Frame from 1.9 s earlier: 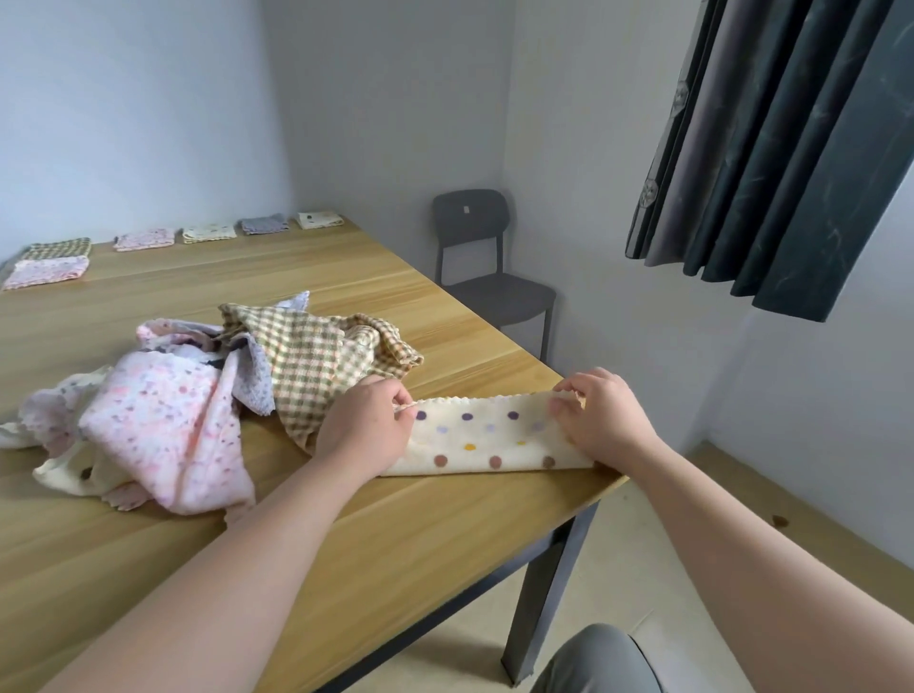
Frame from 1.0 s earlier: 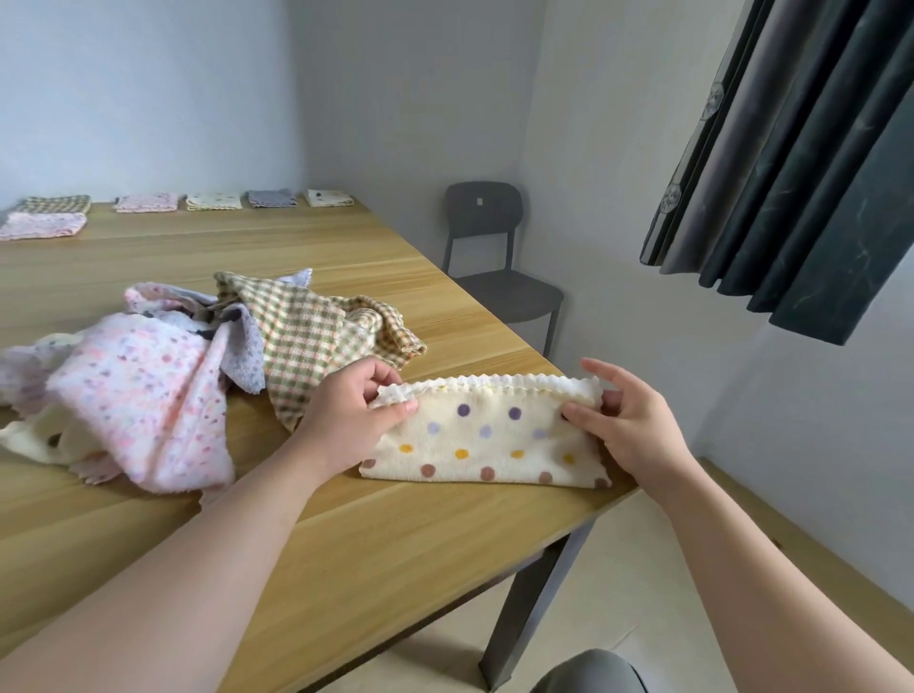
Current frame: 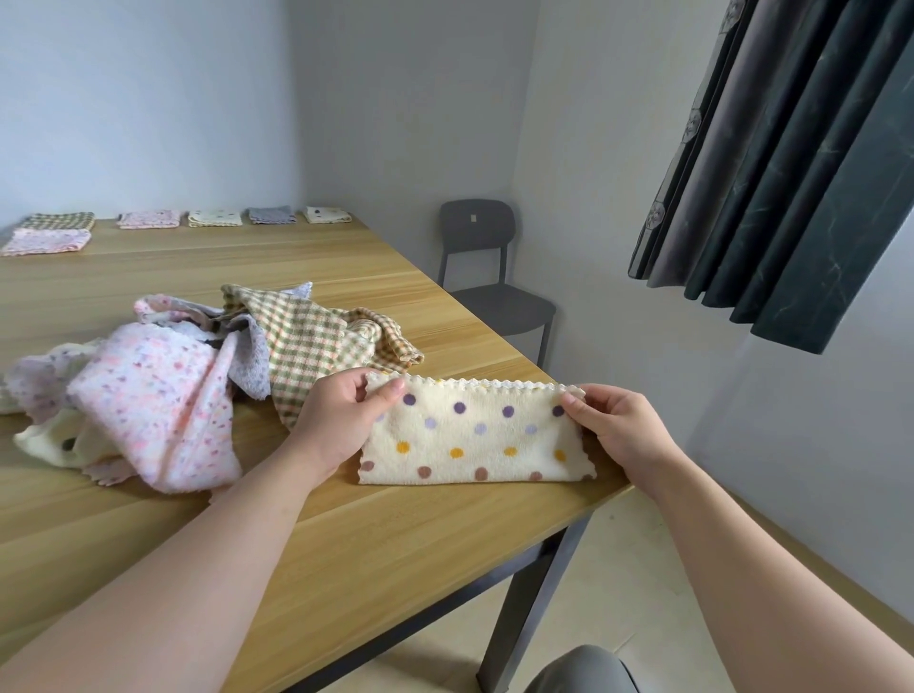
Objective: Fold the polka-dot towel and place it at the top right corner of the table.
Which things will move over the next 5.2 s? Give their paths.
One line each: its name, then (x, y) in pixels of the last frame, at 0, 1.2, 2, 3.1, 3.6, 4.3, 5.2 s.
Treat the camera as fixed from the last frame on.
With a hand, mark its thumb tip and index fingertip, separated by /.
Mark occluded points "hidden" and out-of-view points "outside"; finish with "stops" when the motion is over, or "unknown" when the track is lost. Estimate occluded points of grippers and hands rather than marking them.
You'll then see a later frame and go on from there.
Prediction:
cream polka-dot towel: (476, 432) (486, 399) (473, 408) (482, 432) (482, 434) (482, 432) (458, 433)
left hand: (401, 377)/(387, 404) (410, 359)/(406, 355) (383, 441)/(400, 421) (488, 429)/(482, 398) (486, 430)/(479, 395) (492, 433)/(476, 392) (429, 405)/(427, 369)
right hand: (560, 387)/(553, 403) (597, 372)/(596, 378) (562, 420)/(565, 420) (554, 407)/(559, 391) (562, 368)/(560, 367) (550, 397)/(552, 386) (468, 410)/(470, 388)

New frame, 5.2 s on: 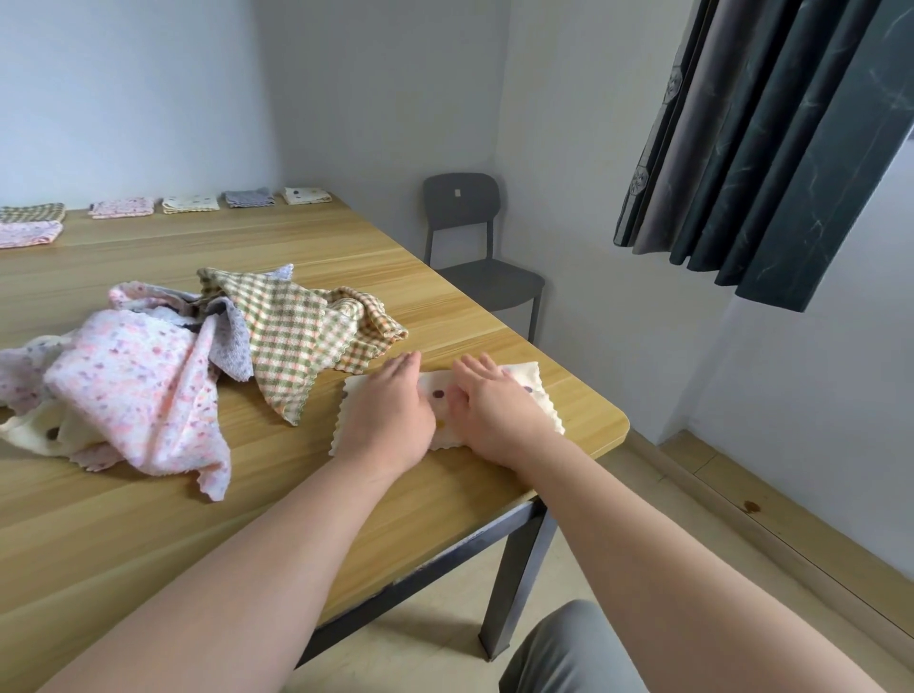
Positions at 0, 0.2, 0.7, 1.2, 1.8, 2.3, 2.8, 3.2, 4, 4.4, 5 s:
cream polka-dot towel: (443, 404) (442, 404) (447, 408) (453, 407) (460, 403) (457, 392) (463, 407) (465, 405) (434, 407) (450, 403) (451, 407)
left hand: (412, 378)/(410, 343) (426, 388)/(414, 359) (420, 384)/(398, 354) (435, 397)/(422, 360) (497, 423)/(451, 358) (508, 438)/(449, 360) (463, 407)/(444, 333) (377, 388)/(405, 354) (409, 401)/(420, 361) (392, 396)/(413, 346) (435, 383)/(433, 351)
right hand: (451, 381)/(453, 360) (449, 390)/(466, 360) (498, 366)/(514, 333) (485, 385)/(486, 360) (521, 376)/(525, 389) (500, 308)/(510, 299) (489, 314)/(495, 298) (560, 331)/(562, 320) (446, 374)/(434, 346) (431, 384)/(426, 355) (461, 379)/(460, 366)

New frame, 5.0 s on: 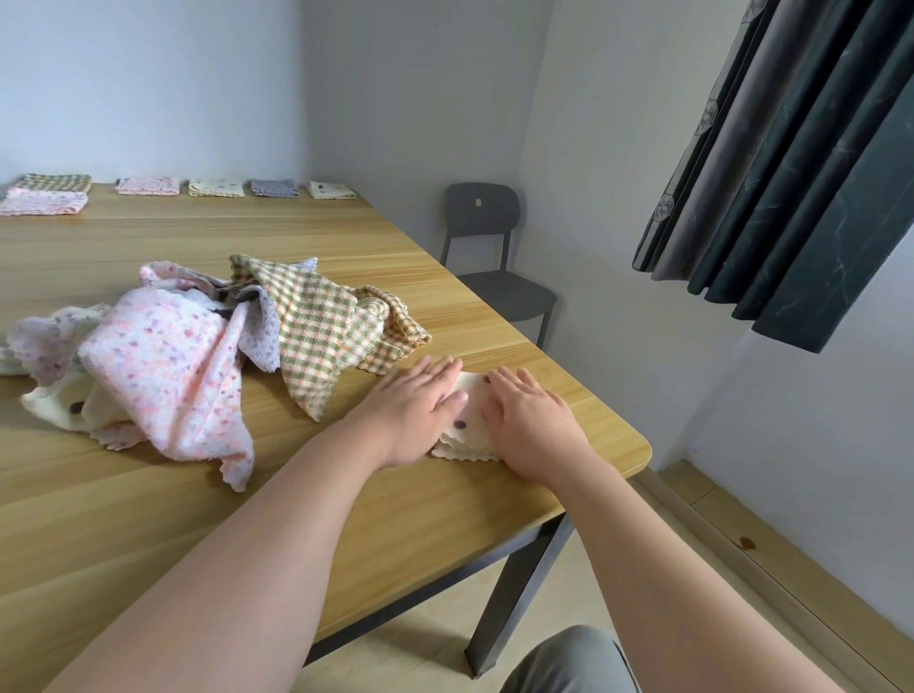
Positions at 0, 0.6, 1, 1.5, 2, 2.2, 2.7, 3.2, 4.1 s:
cream polka-dot towel: (474, 417) (489, 419) (487, 418) (486, 333) (645, 54) (669, 48) (658, 105) (577, 124) (387, 175)
left hand: (462, 393)/(459, 360) (478, 418)/(476, 378) (456, 394)/(457, 366) (489, 286)/(480, 298) outside outside (659, 41)/(659, 61) (600, 83)/(591, 83) (393, 159)/(390, 151)
right hand: (488, 391)/(485, 377) (506, 406)/(510, 382) (527, 397)/(544, 421) (503, 273)/(494, 268) outside outside (705, 40)/(693, 64) (608, 85)/(605, 97) (395, 149)/(388, 152)

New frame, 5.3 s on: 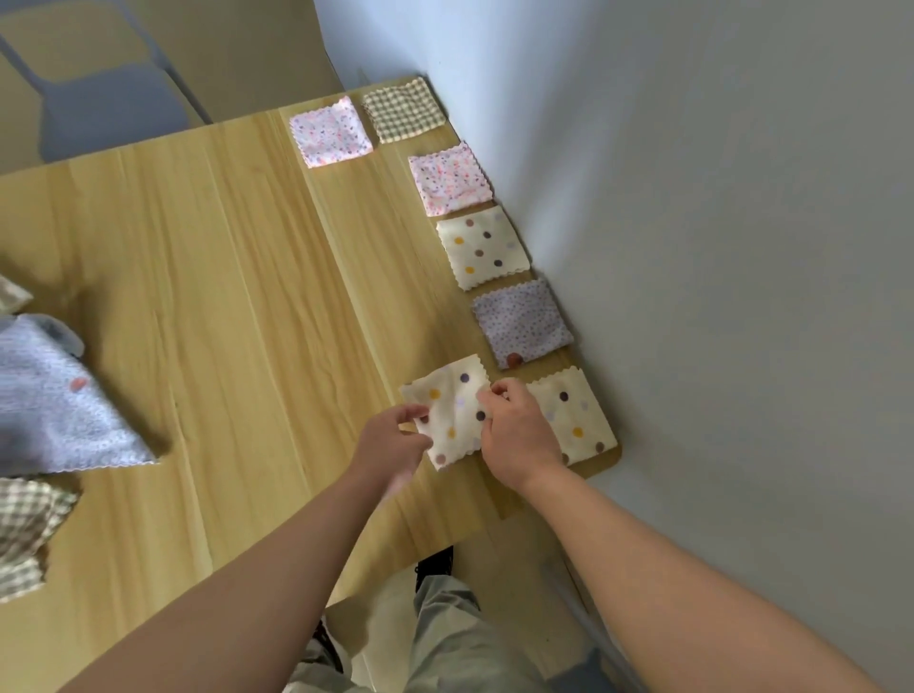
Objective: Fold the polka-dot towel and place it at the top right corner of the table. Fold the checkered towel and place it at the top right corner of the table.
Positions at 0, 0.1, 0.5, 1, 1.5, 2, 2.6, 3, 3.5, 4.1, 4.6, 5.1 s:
cream polka-dot towel: (451, 409) (441, 384) (437, 348) stops
left hand: (423, 443)/(430, 413) (412, 418)/(421, 388) (406, 406)/(410, 371) (185, 520)/(199, 507) outside outside outside outside outside outside outside outside
right hand: (493, 419)/(480, 391) (484, 395)/(471, 366) (472, 384)/(465, 350) (256, 494)/(239, 493) outside outside outside outside outside outside outside outside

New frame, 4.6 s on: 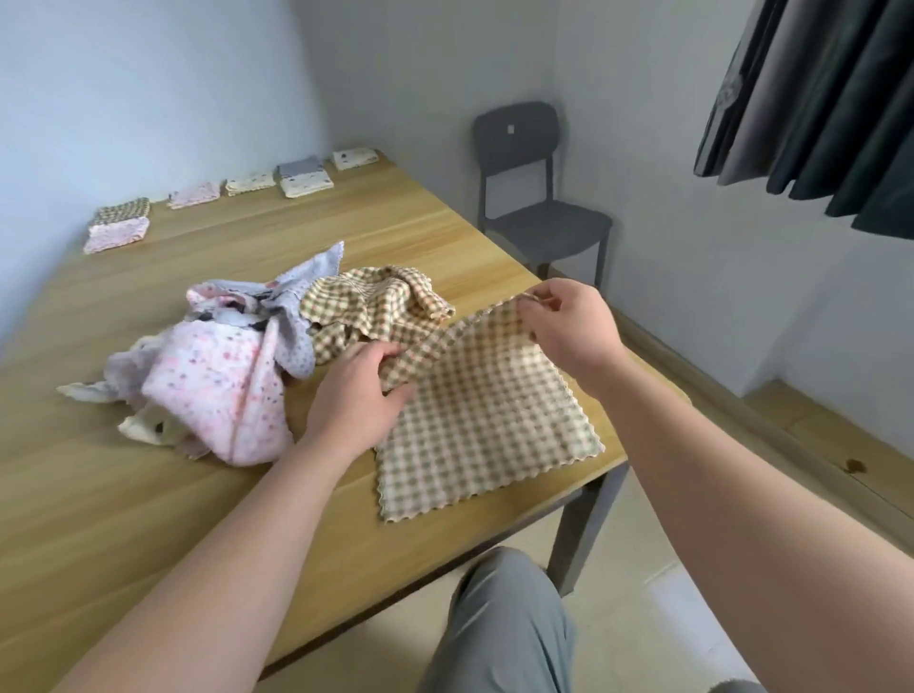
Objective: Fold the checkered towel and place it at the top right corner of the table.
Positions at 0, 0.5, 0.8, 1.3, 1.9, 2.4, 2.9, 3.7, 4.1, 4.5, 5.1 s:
brown checkered towel: (483, 412) (474, 415) (453, 386) (447, 392) (462, 391) (463, 393) (452, 396) stops
left hand: (416, 380)/(395, 343) (366, 361)/(373, 354) (363, 339)/(362, 338) (362, 381)/(361, 346) (438, 405)/(434, 385) (404, 385)/(414, 374) (384, 364)/(371, 370) (377, 394)/(370, 374) (366, 405)/(386, 374) (362, 413)/(397, 375) (363, 415)/(401, 380)
right hand: (525, 296)/(519, 305) (534, 322)/(532, 339) (522, 316)/(522, 325) (525, 376)/(516, 375) (508, 379)/(507, 375) (511, 366)/(508, 361) (526, 362)/(517, 356) (532, 368)/(527, 361) (537, 381)/(520, 369) (545, 370)/(525, 365) (540, 384)/(522, 366)

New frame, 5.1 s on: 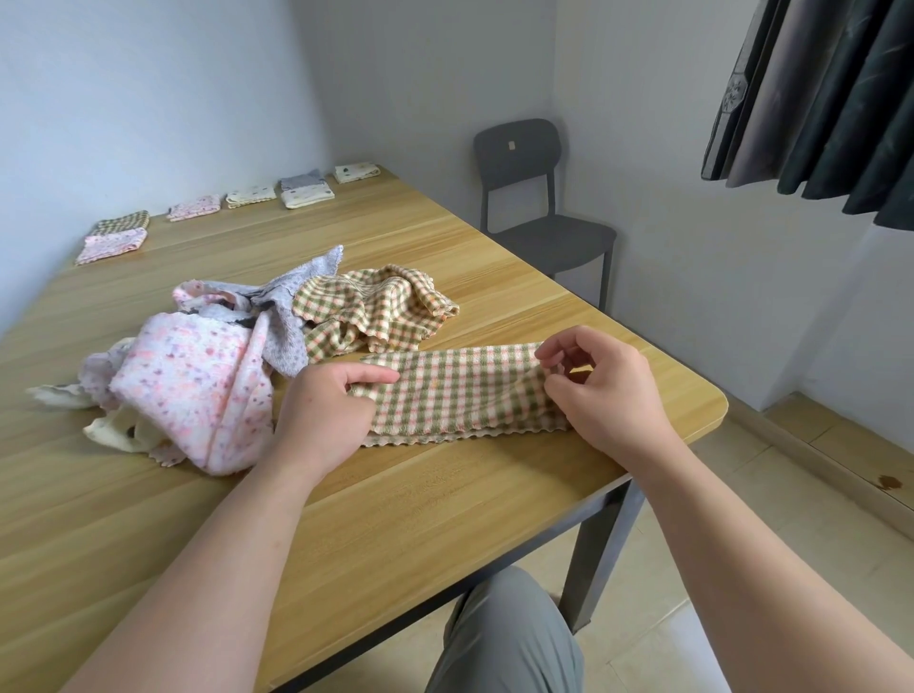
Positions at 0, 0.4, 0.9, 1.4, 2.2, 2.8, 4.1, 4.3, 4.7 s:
brown checkered towel: (457, 391) (457, 393) (458, 392) (460, 390) (463, 393) (466, 392) (464, 391) (472, 391) (547, 395)
left hand: (359, 415)/(402, 375) (359, 412)/(402, 377) (362, 403)/(400, 373) (361, 403)/(399, 371) (370, 408)/(398, 381) (396, 377)/(406, 341) (485, 407)/(446, 344) (520, 431)/(460, 352) (629, 455)/(549, 357)
right hand: (557, 377)/(537, 355) (556, 383)/(533, 359) (551, 388)/(534, 334) (553, 395)/(533, 326) (549, 400)/(515, 340) (543, 376)/(529, 343) (526, 367)/(551, 344) (533, 366)/(549, 359) (607, 301)/(616, 288)

